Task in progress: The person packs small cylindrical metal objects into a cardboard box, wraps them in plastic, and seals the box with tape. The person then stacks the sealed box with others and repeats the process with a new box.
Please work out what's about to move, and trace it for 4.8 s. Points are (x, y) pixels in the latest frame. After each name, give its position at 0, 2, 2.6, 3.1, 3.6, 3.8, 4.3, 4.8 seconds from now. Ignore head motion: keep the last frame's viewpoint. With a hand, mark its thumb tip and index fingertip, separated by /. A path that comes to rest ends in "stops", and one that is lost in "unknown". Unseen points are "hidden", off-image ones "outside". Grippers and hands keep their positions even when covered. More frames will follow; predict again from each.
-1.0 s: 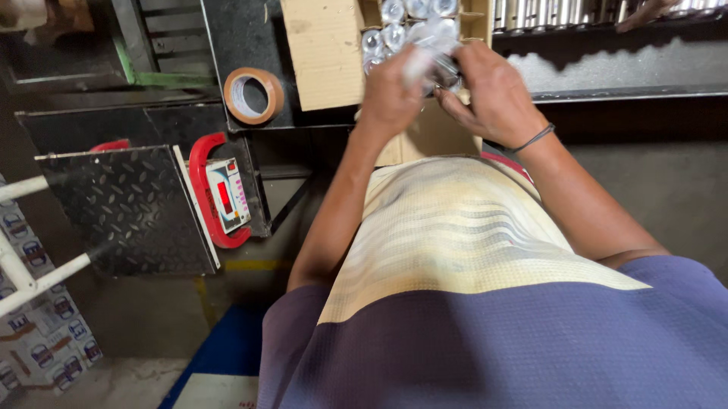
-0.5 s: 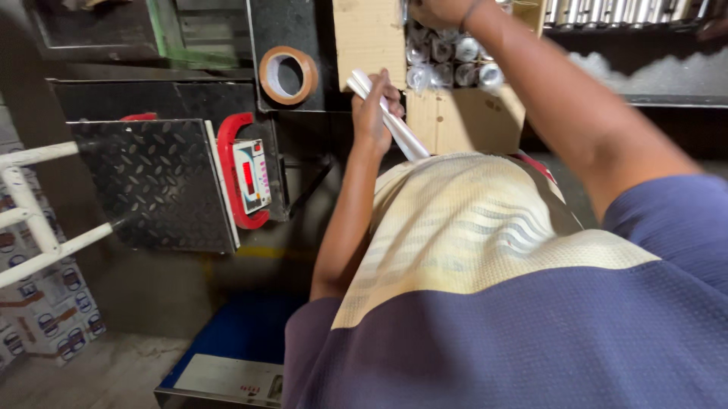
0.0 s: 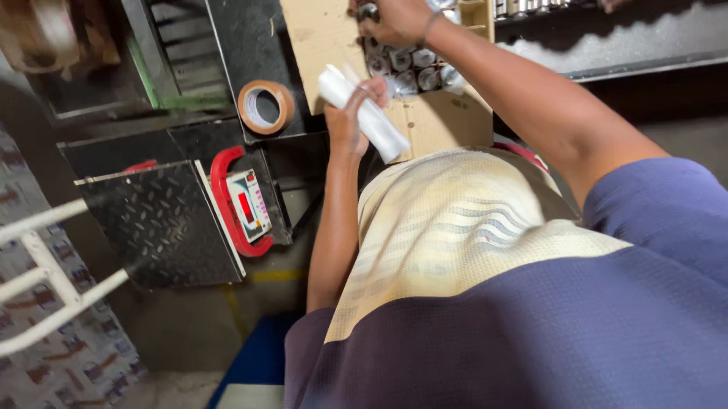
folded bundle of plastic bags: (364, 111) (377, 125) (431, 71) (408, 55) (410, 57) (412, 56) (380, 116) (392, 106)
shiny metal cylinder: hidden hidden hidden hidden hidden (491, 56) (468, 39) hidden
clear plastic bag: hidden hidden (453, 105) (445, 67) (453, 61) (447, 54) (460, 47) hidden
left hand: (364, 83)/(369, 76) (377, 98)/(384, 91) (440, 71)/(433, 61) (430, 51)/(423, 66) (430, 45)/(420, 71) (430, 46)/(420, 68) (368, 69)/(377, 86) (382, 78)/(383, 67)
right hand: (358, 32)/(356, 14) (382, 18)/(392, 18) (461, 87)/(453, 57) unknown

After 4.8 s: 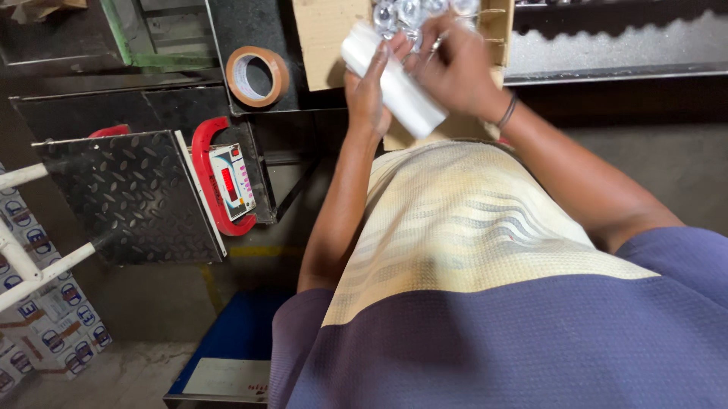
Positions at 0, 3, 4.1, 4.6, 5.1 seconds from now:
folded bundle of plastic bags: (392, 82) (423, 38) (408, 80) (427, 46) (423, 41)
clear plastic bag: hidden hidden hidden (463, 72) (466, 42)
left hand: (386, 50)/(387, 37) (443, 33)/(439, 34) (407, 51)/(414, 39) (445, 60)/(437, 54) (449, 37)/(439, 49)
right hand: (422, 41)/(432, 47) (557, 46)/(532, 71) (438, 52)/(446, 37) (484, 68)/(484, 38) (550, 32)/(530, 35)

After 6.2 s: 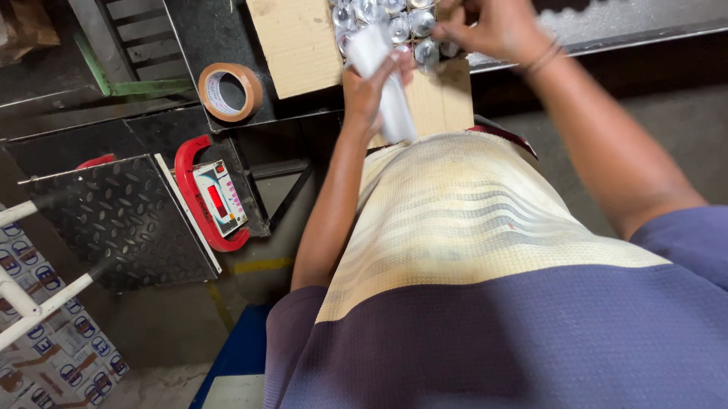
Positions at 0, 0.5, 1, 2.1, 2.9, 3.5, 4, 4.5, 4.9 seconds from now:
folded bundle of plastic bags: (382, 85) (413, 37) (384, 32) (385, 77) (384, 32) (383, 29) (365, 59) (378, 88) (389, 72)
shiny metal cylinder: hidden hidden (525, 7) hidden hidden (446, 16) stops
shiny metal cylinder: hidden hidden hidden hidden hidden outside (424, 66) outside outside
clear plastic bag: hidden (430, 96) (424, 34) hidden hidden (446, 16) stops
clear plastic bag: hidden hidden hidden hidden (415, 62) (417, 15) (420, 59) outside outside
left hand: (396, 55)/(396, 49) (440, 42)/(420, 44) (403, 28)/(400, 33) (394, 51)/(398, 43) (415, 37)/(411, 33) (398, 26)/(384, 41) (374, 18)/(384, 26) (381, 62)/(392, 53) (391, 38)/(400, 24)
right hand: (431, 37)/(438, 25) (444, 76)/(438, 36) outside/(528, 3) (408, 39)/(418, 18) (418, 63)/(408, 25) outside (431, 35)/(421, 50) (422, 3)/outside (421, 22)/(423, 26)

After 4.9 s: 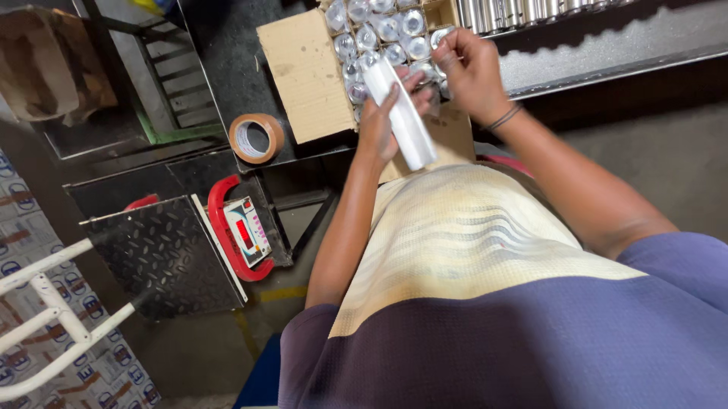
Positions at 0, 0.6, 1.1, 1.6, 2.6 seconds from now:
folded bundle of plastic bags: (399, 114) (401, 86) (387, 75) (420, 101) (387, 130)
shiny metal cylinder: hidden hidden (487, 19) (443, 100) (438, 11)
clear plastic bag: hidden (426, 129) (413, 64) (381, 94) (438, 11)
left hand: (399, 85)/(407, 72) (424, 90)/(416, 82) (406, 69)/(396, 84) (438, 98)/(440, 106) (391, 102)/(398, 98)
right hand: (424, 71)/(427, 74) (433, 102)/(431, 64) (504, 31)/(494, 38) (435, 99)/(430, 93) (419, 16)/(427, 4)

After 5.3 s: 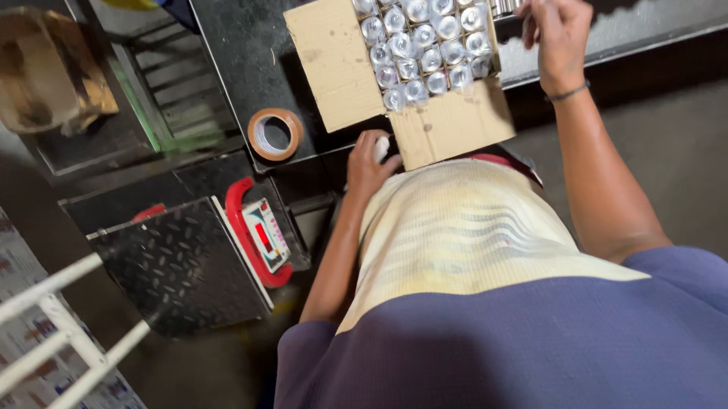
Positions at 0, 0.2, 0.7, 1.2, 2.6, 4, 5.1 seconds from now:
white cardboard box with dividers: (423, 45) (426, 50) (401, 106) (389, 107) (407, 101) (408, 107) (408, 107)
brown packing tape roll: (274, 134) (274, 134) (274, 134) (274, 134) (349, 82) (423, 89) (412, 235)
folded bundle of plastic bags: (380, 149) (392, 105) (319, 113) (302, 109) (368, 156) (367, 149) (412, 229)
left hand: (398, 147)/(383, 134) (406, 108)/(404, 102) (365, 119)/(306, 99) (348, 117)/(268, 96) (423, 108)/(399, 85) (423, 117)/(411, 82) (439, 208)/(424, 191)
right hand: outside/(529, 9) (547, 47)/(508, 55) (443, 83)/(477, 45) unknown

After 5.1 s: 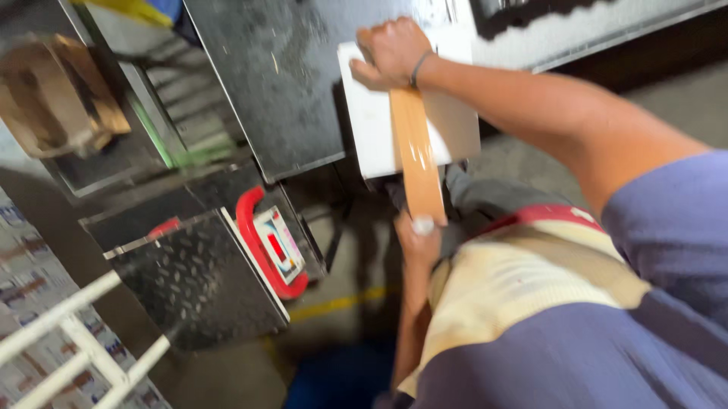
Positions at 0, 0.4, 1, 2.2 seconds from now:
white cardboard box with dividers: (407, 102) (407, 102) (407, 102) (387, 130)
brown packing tape roll: (423, 233) (407, 161) (416, 164) (295, 129)
folded bundle of plastic bags: (423, 226) (397, 213) (364, 198) hidden
left hand: (451, 203)/(434, 186) (419, 149)/(410, 148) (378, 184)/(375, 185) (377, 199)/(384, 195)
right hand: (337, 63)/(363, 45) (369, 128)/(372, 115) (391, 152)/(397, 156) (385, 35)/(378, 49)

